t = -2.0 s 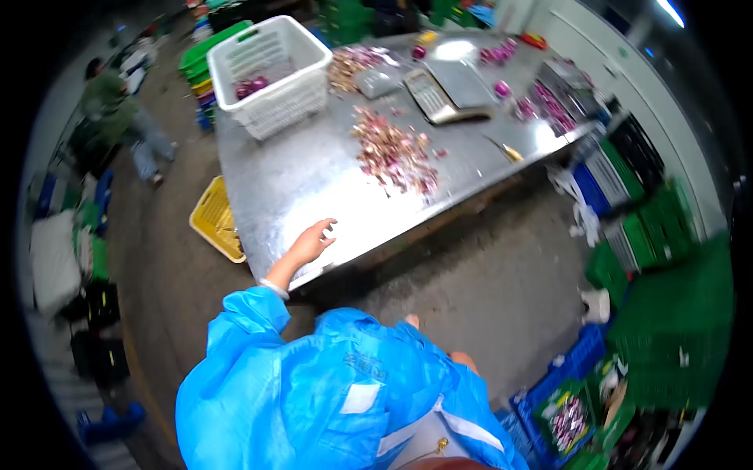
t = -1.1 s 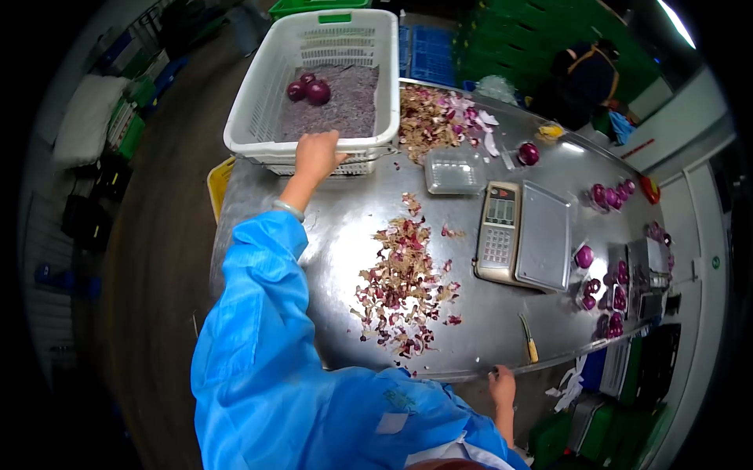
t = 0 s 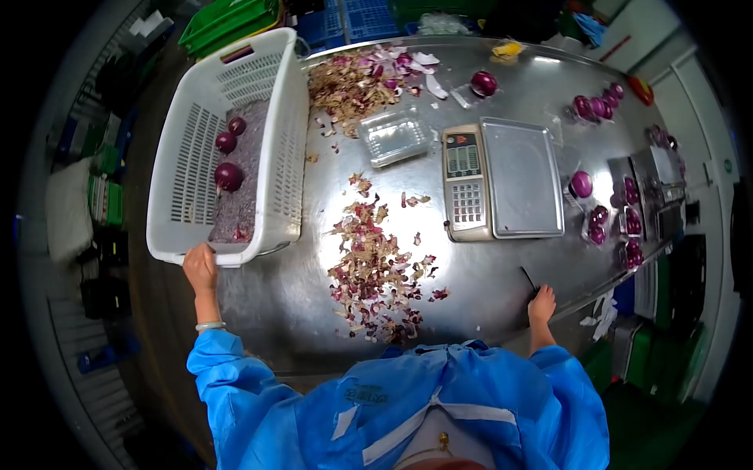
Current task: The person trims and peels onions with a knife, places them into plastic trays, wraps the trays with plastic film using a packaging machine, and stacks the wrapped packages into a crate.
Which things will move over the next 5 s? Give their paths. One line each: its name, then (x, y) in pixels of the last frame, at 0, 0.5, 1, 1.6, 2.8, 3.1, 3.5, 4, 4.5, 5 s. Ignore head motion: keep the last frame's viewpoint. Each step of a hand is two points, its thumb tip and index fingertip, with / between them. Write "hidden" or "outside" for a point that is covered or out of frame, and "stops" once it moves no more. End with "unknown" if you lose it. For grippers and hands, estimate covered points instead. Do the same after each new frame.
white plastic basket: (229, 153) (239, 152) (232, 151) (232, 151) (232, 151) (232, 151) (232, 151) (221, 138) (211, 138) (206, 117)
curved knife with yellow handle: (532, 286) (513, 295) (510, 308) stops
clear tray of three onions: (597, 224) (597, 224) (597, 224) (604, 226) (593, 246) (595, 263) stops
left hand: (206, 245)/(209, 254) (231, 269)/(216, 256) (380, 348)/(383, 326) (435, 349)/(434, 334) (456, 337)/(452, 324) (441, 335)/(440, 320) (328, 264)/(305, 248) (229, 210)/(228, 212) (229, 205)/(225, 208) (333, 112)/(298, 75)
right hand: (539, 298)/(543, 289) (523, 305)/(524, 298) (556, 278)/(569, 267) (589, 225)/(603, 209) (600, 247)/(600, 242) (614, 266)/(621, 259) (579, 265)/(580, 253) (515, 238)/(512, 228) (441, 230)/(440, 225) (416, 193)/(409, 174)

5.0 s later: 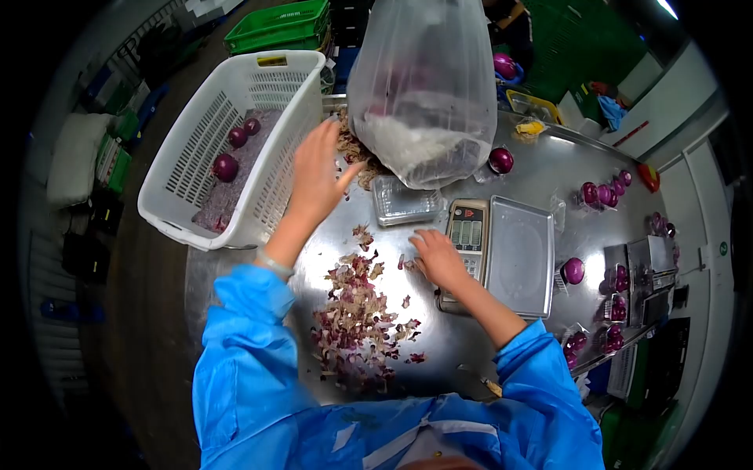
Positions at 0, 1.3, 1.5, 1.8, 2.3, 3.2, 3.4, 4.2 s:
stack of clear plastic trays: (407, 201) (388, 282) (386, 283) (390, 292) (401, 320) stops
clear plastic bag of onions: (421, 100) (418, 126) (405, 131) (351, 150) (329, 201) (356, 204) (360, 201) (364, 215)
left hand: (359, 167)/(335, 122) (428, 103)/(423, 77) (411, 135)/(400, 124) (300, 196)/(285, 191) (274, 311)/(266, 313) (293, 284)/(289, 273) (348, 225)/(347, 196) (360, 206)/(346, 174)
right hand: (417, 261)/(414, 241) (427, 293)/(428, 278) (409, 298)/(409, 273) (409, 329)/(411, 324) (388, 312)/(379, 293) (417, 224)/(405, 210) (406, 152)/(397, 128) (476, 304)/(471, 293)

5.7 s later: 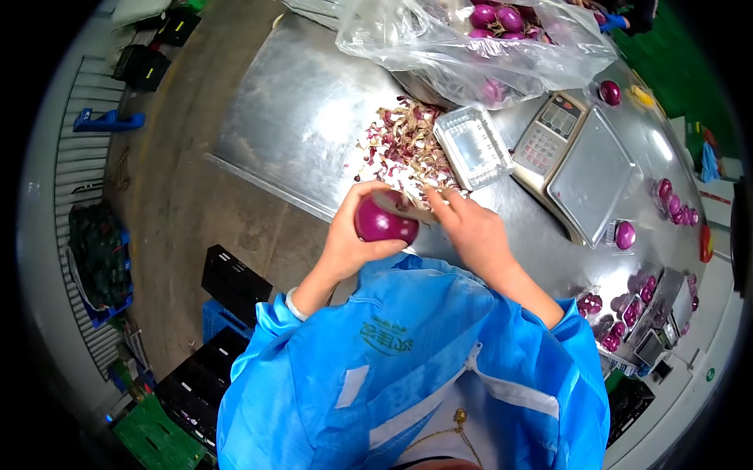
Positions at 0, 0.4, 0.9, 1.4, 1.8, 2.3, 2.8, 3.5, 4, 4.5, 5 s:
curved knife with yellow handle: (418, 215) (431, 218) (464, 172) (421, 218) (430, 208) (496, 229) (532, 291) (587, 313) (566, 277) (539, 238) (536, 213)
red onion: (386, 219) (358, 192) (388, 225) (370, 217) (331, 223) (467, 227) (514, 273) (574, 300) (527, 275) (539, 276) (539, 276)
left hand: (405, 245)/(389, 185) (383, 210)/(334, 166) (368, 225)/(397, 204) (352, 222)/(380, 195) (332, 246)/(313, 192) (455, 213)/(452, 183) (491, 189)/(481, 182) (510, 274)/(513, 271) (524, 170)/(541, 161) (480, 16)/(496, 7) (478, 10)/outside
right hand: (449, 218)/(431, 188) (418, 229)/(418, 195) (435, 194)/(442, 185) (443, 223)/(424, 195) (444, 225)/(426, 197) (489, 238)/(479, 209) (535, 289)/(530, 279) (589, 318)/(587, 304) (530, 284)/(547, 277) (531, 244)/(538, 232) (538, 220)/(541, 207)

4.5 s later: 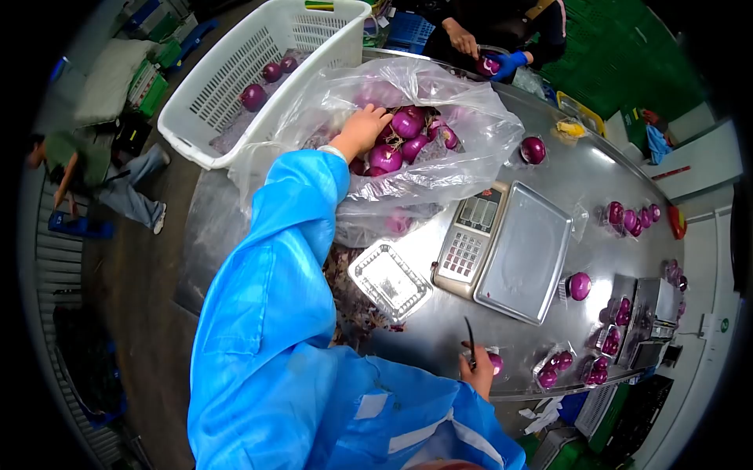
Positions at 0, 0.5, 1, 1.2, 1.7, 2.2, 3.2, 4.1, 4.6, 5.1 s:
curved knife with yellow handle: (472, 347) (457, 335) (372, 378) (348, 394) (343, 409) (353, 398) (362, 372) (361, 380) (352, 378) (513, 377)
red onion: hidden (347, 135) (292, 424) (292, 455) (260, 433) (294, 450) (275, 441) (284, 431) (285, 439) (482, 418)
left hand: (374, 135)/(389, 117) (353, 155)/(339, 117) (323, 398)/(324, 336) (318, 431)/(330, 377) (290, 412)/(262, 371) (292, 411)/(325, 384) (269, 430)/(291, 385) (320, 411)/(253, 406) (314, 402)/(270, 433) (460, 401)/(476, 379)
right hand: (462, 358)/(467, 346) (457, 344)/(458, 333) (393, 371)/(372, 358) (367, 387)/(342, 377) (333, 418)/(319, 397) (360, 399)/(350, 394) (385, 386)/(364, 371) (381, 393)/(366, 376) (368, 394)/(358, 377) (495, 384)/(503, 376)

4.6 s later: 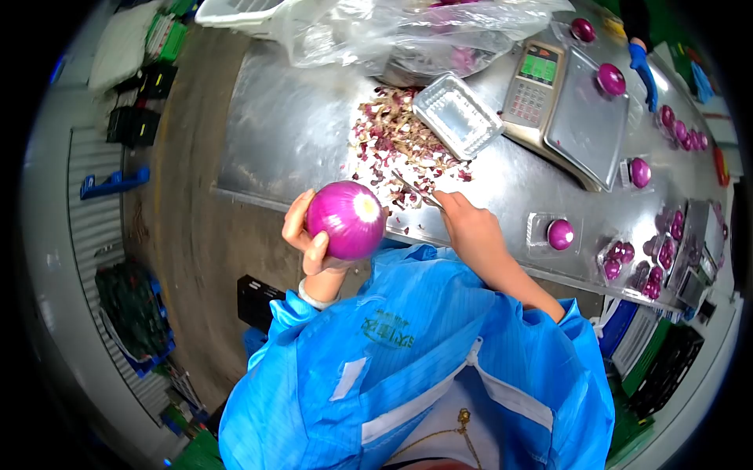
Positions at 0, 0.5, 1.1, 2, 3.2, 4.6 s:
curved knife with yellow handle: (426, 197) (588, 242) (621, 272) (651, 304) (590, 221) (469, 29)
red onion: (560, 234) (570, 236) (562, 233) (684, 196) (675, 187) (675, 187)
red onion: (346, 221) (551, 241) (538, 228) (680, 184) (672, 174) (672, 174)
clear plastic tray: (553, 231) (565, 235) (558, 235) (680, 193) (671, 182) (671, 182)
left hand: (383, 209)/(321, 234) (539, 256)/(557, 225) (529, 245)/(525, 233) (673, 193)/(672, 183) (491, 156)/(482, 148) (468, 77)/(466, 70)
right hand: (444, 221)/(433, 195) (571, 248)/(578, 240) (576, 245)/(578, 242) (646, 297)/(646, 294) (593, 229)/(593, 221) (479, 41)/(466, 27)

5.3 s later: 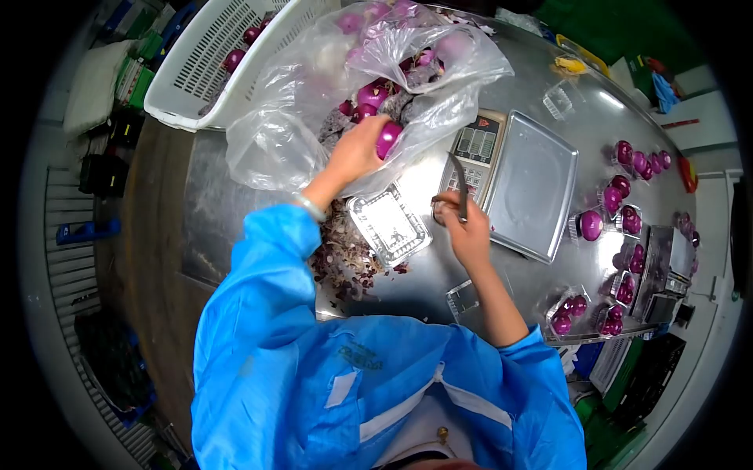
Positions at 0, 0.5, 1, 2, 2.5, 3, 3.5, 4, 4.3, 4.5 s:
curved knife with yellow handle: (462, 194) (379, 299) (330, 327) (355, 332) (343, 342) (326, 350) (399, 311) (503, 304) (496, 294) (494, 296)
red onion: (387, 139) (306, 282) (294, 350) (312, 353) (306, 353) (270, 347) (368, 315) (481, 308) (478, 301) (475, 298)
left hand: (386, 154)/(390, 119) (258, 270)/(313, 244) (271, 359)/(298, 311) (295, 370)/(321, 326) (269, 355)/(323, 328) (291, 369)/(248, 316) (384, 343)/(352, 293) (366, 88)/(368, 61) (362, 61)/(360, 54) (379, 96)/(362, 85)
right hand: (446, 207)/(444, 196) (403, 289)/(376, 271) (348, 326)/(322, 312) (347, 332)/(339, 321) (362, 335)/(339, 321) (344, 339)/(311, 326) (382, 326)/(379, 287) (478, 316)/(493, 298) (472, 311)/(491, 293) (475, 311)/(495, 293)

